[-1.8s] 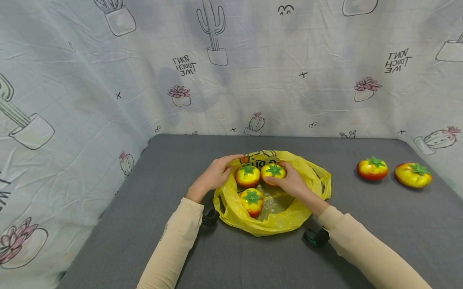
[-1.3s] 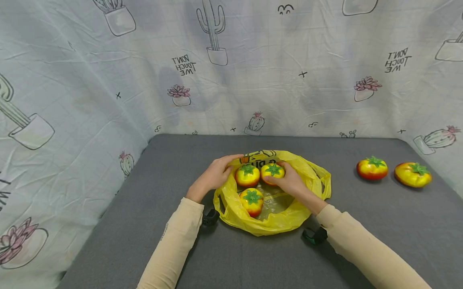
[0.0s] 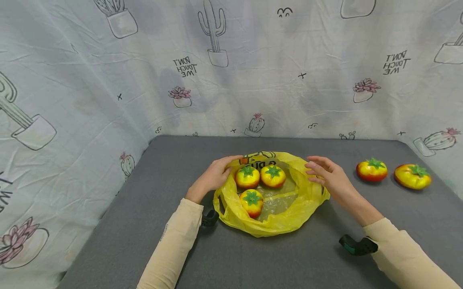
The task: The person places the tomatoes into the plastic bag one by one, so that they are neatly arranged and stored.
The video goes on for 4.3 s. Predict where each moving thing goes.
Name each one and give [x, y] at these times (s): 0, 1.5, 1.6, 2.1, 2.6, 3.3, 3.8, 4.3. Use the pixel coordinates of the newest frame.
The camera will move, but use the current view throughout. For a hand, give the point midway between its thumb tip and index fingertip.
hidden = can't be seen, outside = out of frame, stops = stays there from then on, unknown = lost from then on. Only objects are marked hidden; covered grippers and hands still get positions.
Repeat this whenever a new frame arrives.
yellow-red tomato: [413, 177] [413, 177] [413, 177] [413, 177] [413, 177] [415, 176] [415, 175] [419, 167]

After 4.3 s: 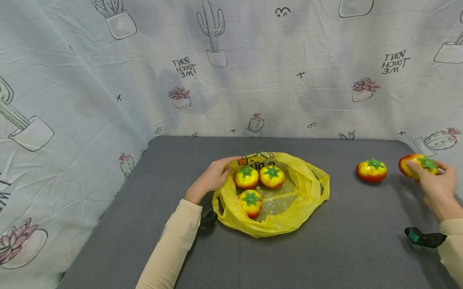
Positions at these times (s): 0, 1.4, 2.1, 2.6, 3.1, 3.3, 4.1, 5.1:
yellow-red tomato: [418, 167] [333, 163] [303, 177] [286, 186] [277, 197] [275, 199] stops
right hand: [428, 162] [337, 159] [303, 174] [285, 184] [274, 195] [273, 198] [279, 193] [347, 160]

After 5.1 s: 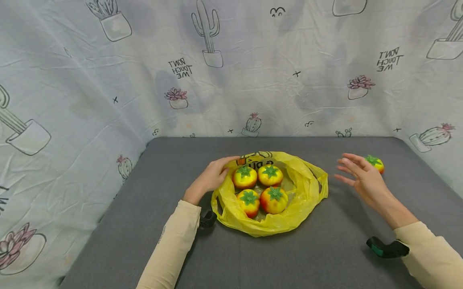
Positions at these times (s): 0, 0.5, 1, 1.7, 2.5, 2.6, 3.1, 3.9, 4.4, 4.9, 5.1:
yellow-red tomato: [371, 166] [371, 166] [371, 166] [371, 166] [369, 167] [369, 167] [369, 167] [371, 165] [351, 162] [325, 169] [316, 173]
right hand: [344, 158] [364, 159] [374, 158] [387, 158] [377, 162] [377, 162] [374, 162] [376, 160] [356, 157] [328, 163] [318, 168]

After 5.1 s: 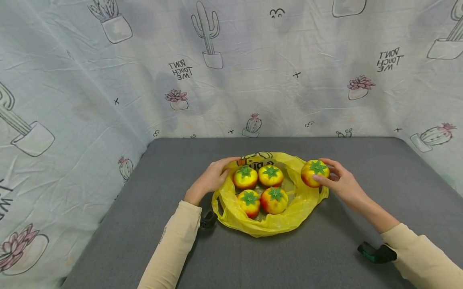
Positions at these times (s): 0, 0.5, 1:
yellow-red tomato: [315, 173] [300, 179] [294, 183]
right hand: [318, 168] [300, 176] [293, 180]

